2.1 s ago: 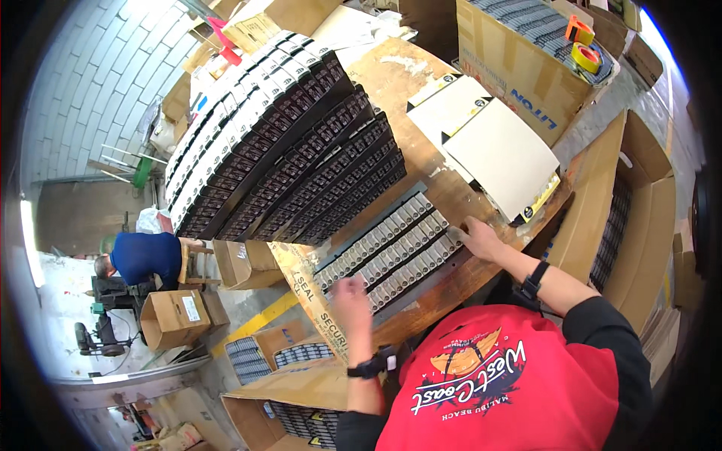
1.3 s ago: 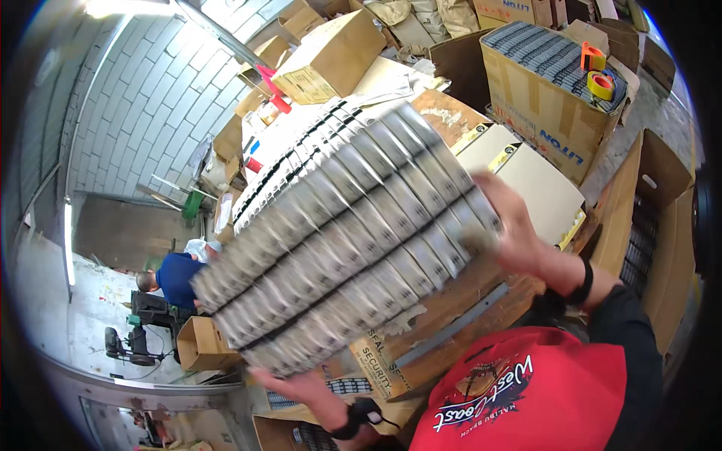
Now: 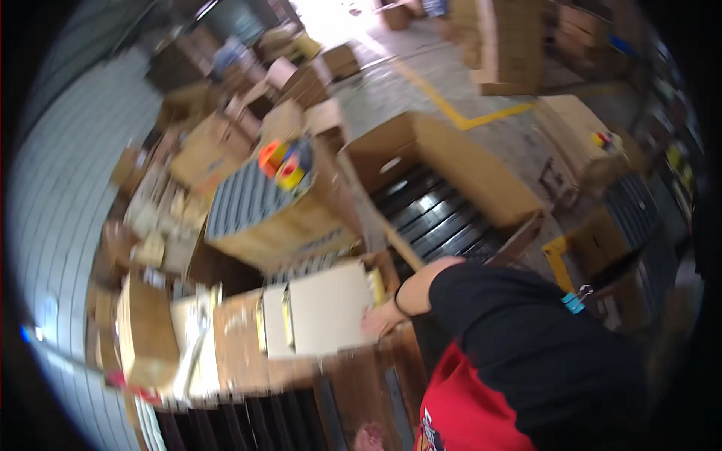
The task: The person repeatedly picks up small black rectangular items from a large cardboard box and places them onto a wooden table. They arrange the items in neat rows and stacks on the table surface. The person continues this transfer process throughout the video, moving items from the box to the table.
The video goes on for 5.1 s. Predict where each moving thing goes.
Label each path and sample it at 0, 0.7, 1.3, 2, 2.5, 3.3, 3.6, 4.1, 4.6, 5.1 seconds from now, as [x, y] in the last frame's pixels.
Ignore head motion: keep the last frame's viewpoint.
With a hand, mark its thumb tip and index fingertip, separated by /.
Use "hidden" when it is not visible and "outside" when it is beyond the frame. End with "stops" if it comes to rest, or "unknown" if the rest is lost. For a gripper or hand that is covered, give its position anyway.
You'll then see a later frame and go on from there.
flat cardboard sheet: [333, 309] [343, 381] [389, 411] [397, 408] [379, 417] [364, 413] [349, 390] [369, 434] stops
left hand: [375, 435]/[377, 426] [376, 401]/[377, 397] outside/[366, 450] [371, 444]/[364, 441] [406, 438]/[395, 434] [407, 440]/[404, 439] [364, 438]/[359, 439] outside outside outside
right hand: [380, 331]/[374, 324] [356, 404]/[343, 401] [359, 383]/[344, 380] [354, 386]/[348, 387] [346, 386]/[338, 386] [379, 364]/[377, 367] [370, 366]/[367, 365] outside outside outside

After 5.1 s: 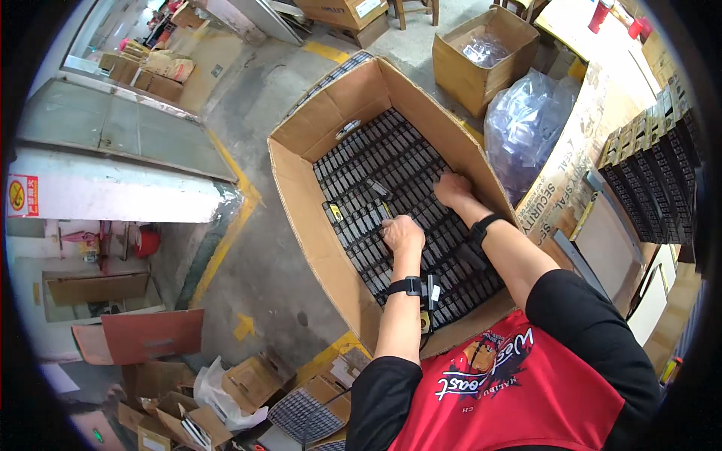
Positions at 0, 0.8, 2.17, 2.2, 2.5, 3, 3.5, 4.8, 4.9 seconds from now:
row of small black boxes: [424, 210] [554, 146] [610, 222] [614, 226] [608, 216] stops
small black and yellow box: hidden hidden hidden hidden [647, 238] [380, 168] hidden hidden hidden
left hand: [410, 228]/[397, 225] [513, 166]/[492, 144] [601, 200]/[592, 182] [604, 201]/[600, 185] [652, 234]/[640, 220] [390, 170]/[384, 163] [409, 138]/[402, 133] [544, 395]/[542, 389] [542, 392]/[540, 385]
right hand: [437, 184]/[444, 183] [580, 156]/[586, 133] [610, 253]/[610, 249] [610, 256]/[611, 252] [639, 259]/[646, 247] [603, 289]/[608, 269] [585, 322]/[588, 318] [527, 406]/[524, 403] [527, 406]/[524, 403]

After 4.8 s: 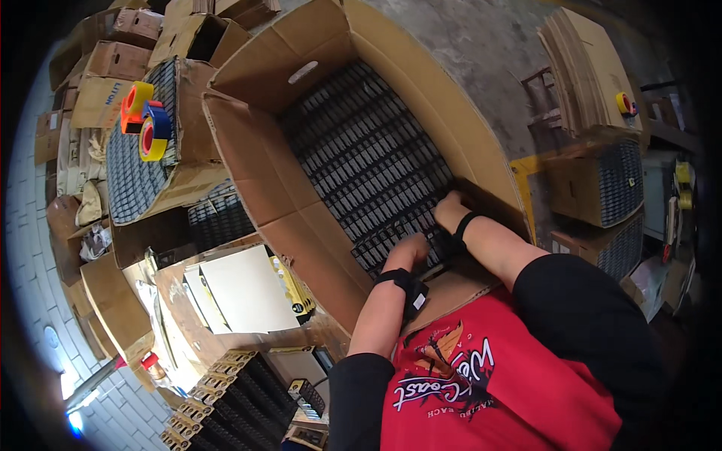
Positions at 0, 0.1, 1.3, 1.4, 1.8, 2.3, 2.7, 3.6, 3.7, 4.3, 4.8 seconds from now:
row of small black boxes: [429, 235] [428, 233] [335, 179] [281, 223] [283, 372] [290, 365] [284, 370] stops
row of small black boxes: hidden hidden hidden hidden hidden hidden hidden [383, 245] [383, 245] [384, 237] [381, 216]
left hand: [422, 248]/[420, 244] [422, 249]/[419, 247] [325, 215]/[296, 217] [272, 262]/[250, 266] [289, 392]/[285, 387] [301, 383]/[302, 386] [284, 392]/[282, 387] [343, 207]/[342, 204] [354, 214]/[353, 212] [371, 245]/[366, 243] [359, 218]/[341, 218]
right hand: [447, 226]/[446, 216] [447, 229]/[447, 220] [343, 118]/[349, 115] [277, 160]/[284, 156] [288, 367]/[272, 354] [282, 349]/[280, 342] [270, 367]/[275, 352] [413, 266]/[422, 252] [419, 262]/[423, 251] [406, 228]/[406, 215] [404, 186]/[406, 178]

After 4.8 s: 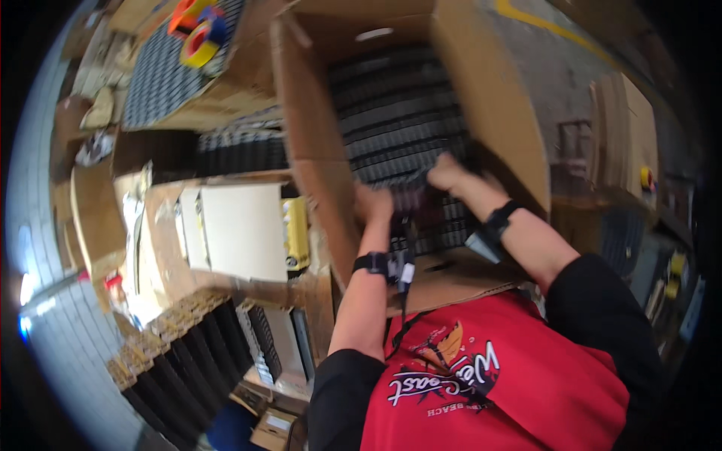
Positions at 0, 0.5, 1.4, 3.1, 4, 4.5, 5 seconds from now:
row of small black boxes: [406, 194] [213, 305] [276, 364] [277, 376] stops
row of small black boxes: hidden hidden hidden [389, 427] outside [271, 347] [272, 315]
left hand: [381, 189]/[362, 184] [221, 309]/[199, 303] [290, 381]/[292, 381] [401, 427]/[408, 432] outside [283, 368]/[273, 368] [272, 341]/[269, 340]
right hand: [435, 174]/[437, 168] [254, 222]/[251, 199] [278, 332]/[278, 324] [365, 431]/[364, 427] outside [264, 334]/[257, 316] [271, 286]/[271, 278]

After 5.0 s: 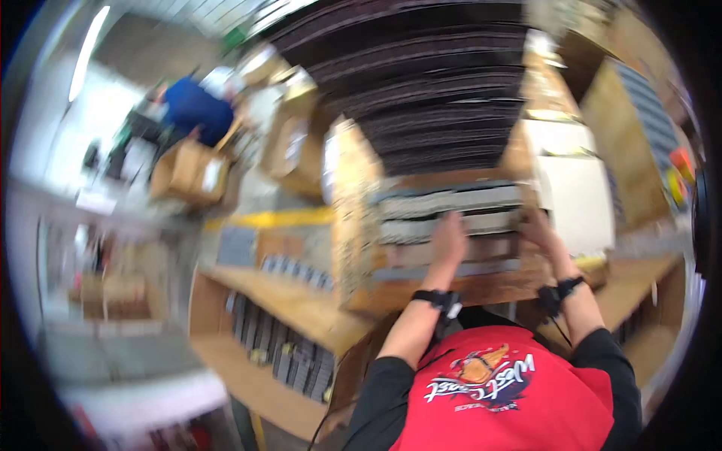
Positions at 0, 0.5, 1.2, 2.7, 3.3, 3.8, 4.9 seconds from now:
row of small black boxes: hidden hidden [311, 319] [425, 260] [424, 256] [430, 258] [429, 248]
left hand: [464, 223]/[460, 217] [247, 352]/[250, 346] [308, 343]/[310, 342] [383, 256]/[384, 258] [386, 239]/[392, 252] [390, 241]/[392, 248] [382, 275]/[388, 267]
right hand: [518, 223]/[522, 223] [369, 255]/[350, 241] [315, 308]/[318, 299] [451, 276]/[463, 255] [454, 257]/[468, 262] [457, 255]/[470, 261] [415, 291]/[414, 273]

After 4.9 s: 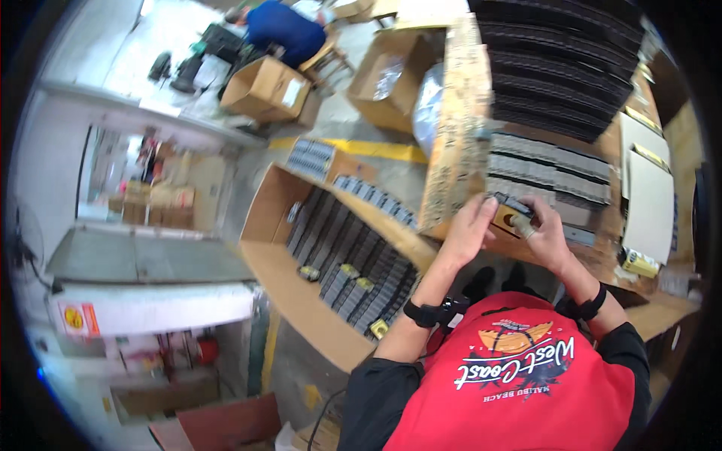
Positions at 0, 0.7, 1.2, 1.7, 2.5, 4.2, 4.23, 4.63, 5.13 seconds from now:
small black and yellow box: [510, 214] [346, 262] hidden hidden hidden hidden hidden hidden hidden
row of small black boxes: hidden hidden hidden [654, 344] [656, 337] [661, 347] [662, 348] [644, 330] [647, 343]
left hand: [484, 201]/[484, 200] [347, 259]/[349, 254] [474, 169]/[469, 147] unknown
right hand: [511, 225]/[513, 207] [520, 283]/[516, 266] [675, 318]/[681, 308] [639, 366]/[637, 366] [651, 347]/[648, 363] [653, 359]/[652, 365] [653, 359]/[653, 366] [639, 352]/[638, 350] [639, 365]/[643, 365]

